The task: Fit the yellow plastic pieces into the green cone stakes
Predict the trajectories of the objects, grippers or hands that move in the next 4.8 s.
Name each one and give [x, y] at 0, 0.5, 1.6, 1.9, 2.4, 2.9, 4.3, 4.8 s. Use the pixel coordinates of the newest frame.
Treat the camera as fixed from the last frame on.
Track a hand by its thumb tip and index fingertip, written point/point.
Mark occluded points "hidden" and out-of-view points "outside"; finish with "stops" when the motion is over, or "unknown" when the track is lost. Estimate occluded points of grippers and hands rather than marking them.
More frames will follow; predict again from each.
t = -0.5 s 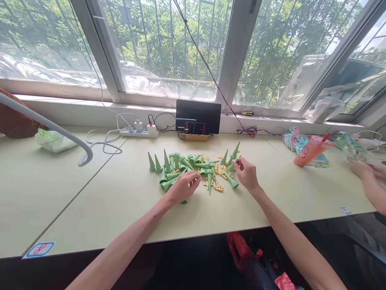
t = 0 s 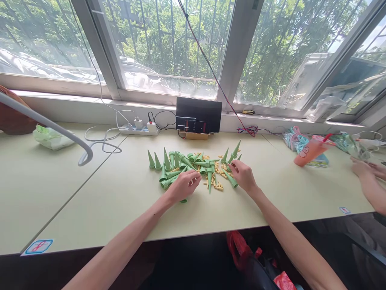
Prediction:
green plastic cone stake: [183, 201] [183, 201] [183, 201] [183, 201] [187, 190] [202, 167] [194, 161] [195, 160]
left hand: [199, 178]/[200, 183] [199, 178]/[200, 184] [198, 173]/[198, 180] [187, 165]/[192, 172] [182, 165]/[190, 171] [190, 167]/[193, 172] [195, 168]/[190, 170] [196, 169]/[192, 169]
right hand: [230, 165]/[231, 168] [232, 161]/[234, 166] [236, 160]/[236, 159] [213, 172]/[212, 174] [185, 202]/[187, 199] [194, 179]/[193, 176] [199, 173]/[194, 172] [198, 176]/[192, 175]

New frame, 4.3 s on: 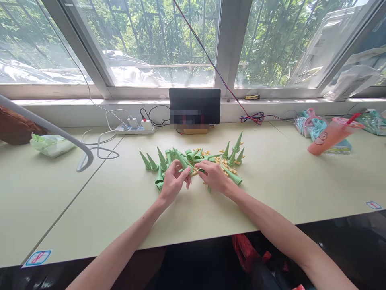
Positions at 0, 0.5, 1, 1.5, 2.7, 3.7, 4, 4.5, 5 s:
green plastic cone stake: [185, 164] [185, 162] [187, 162] [187, 162] [186, 161] [187, 165] [187, 165] [187, 166] [190, 170]
left hand: [192, 167]/[187, 169] [193, 168]/[189, 168] [194, 170]/[190, 170] [194, 169]/[190, 170] [191, 167]/[186, 174] [194, 169]/[190, 175] [194, 171]/[192, 174] [197, 174]/[196, 173] [197, 176]/[197, 176]
right hand: [199, 171]/[194, 169] [198, 174]/[192, 173] [199, 175]/[193, 174] [196, 178]/[196, 177] [198, 168]/[192, 168] [198, 167]/[197, 170] [198, 168]/[197, 171] [199, 166]/[204, 175] [198, 166]/[208, 177]

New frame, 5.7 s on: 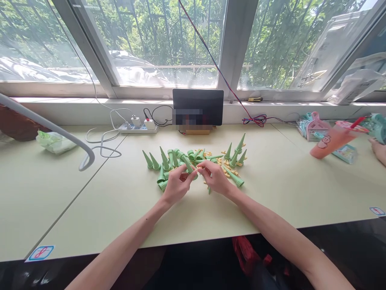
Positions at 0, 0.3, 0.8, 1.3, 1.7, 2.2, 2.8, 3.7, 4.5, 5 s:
green plastic cone stake: [188, 165] [189, 166] [191, 167] [191, 168] [188, 164] [188, 164] [192, 168] [190, 165] [191, 166] [194, 171]
right hand: [199, 169]/[198, 171] [199, 169]/[203, 177] [199, 169]/[208, 177] [199, 168]/[207, 178] [200, 168]/[199, 172] [199, 169]/[198, 170] [200, 167]/[204, 175] [198, 170]/[194, 167] [199, 168]/[202, 176] [199, 168]/[207, 177]

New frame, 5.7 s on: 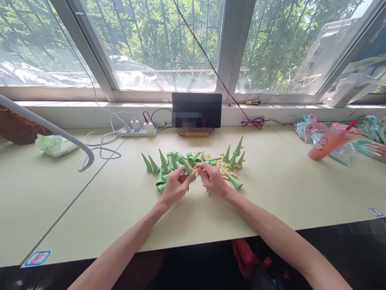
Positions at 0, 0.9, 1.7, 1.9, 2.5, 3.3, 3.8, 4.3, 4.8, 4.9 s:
right hand: [199, 171]/[195, 171] [198, 172]/[199, 174] [198, 171]/[203, 179] [198, 171]/[198, 175] [198, 173]/[200, 177] [199, 171]/[208, 179] [199, 171]/[207, 180] [197, 173]/[195, 170] stops

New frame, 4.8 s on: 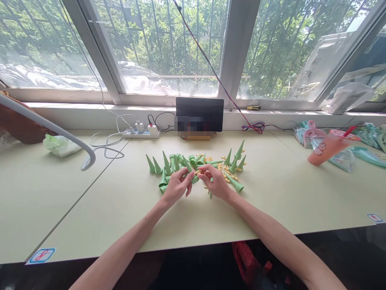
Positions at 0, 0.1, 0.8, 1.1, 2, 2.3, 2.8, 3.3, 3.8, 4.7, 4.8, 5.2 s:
green plastic cone stake: [190, 168] [190, 168] [194, 174] [196, 176] [193, 171] [193, 170] [193, 171] [193, 172] [194, 171] [198, 169] stops
left hand: [195, 173]/[195, 178] [195, 173]/[195, 178] [200, 180]/[198, 182] [198, 182]/[197, 185] [196, 175]/[198, 169] [197, 175]/[198, 170] [197, 175]/[198, 173] [197, 175]/[198, 174] [197, 173]/[195, 176] [201, 179]/[201, 172] [201, 179]/[201, 172] [198, 176]/[203, 173]
right hand: [199, 175]/[199, 172] [199, 175]/[199, 173] [199, 174]/[206, 180] [200, 173]/[208, 181] [198, 175]/[200, 180] [199, 174]/[202, 181] [199, 176]/[202, 183] [198, 177]/[203, 184] [199, 176]/[202, 183] [202, 171]/[206, 182] stops

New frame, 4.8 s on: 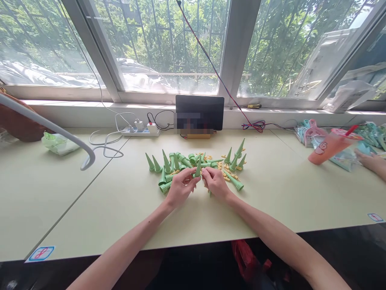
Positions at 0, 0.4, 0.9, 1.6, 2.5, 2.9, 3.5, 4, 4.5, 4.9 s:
left hand: [200, 178]/[201, 171] [198, 175]/[202, 172] [200, 175]/[199, 179] [197, 173]/[194, 183] [199, 176]/[195, 183] [200, 177]/[195, 184] [198, 173]/[197, 182] [199, 175]/[200, 186] stops
right hand: [203, 170]/[206, 181] [202, 170]/[208, 179] [200, 171]/[205, 182] [200, 173]/[206, 182] [200, 172]/[207, 182] [200, 172]/[207, 182] [199, 173]/[208, 181] [197, 179]/[207, 186] stops

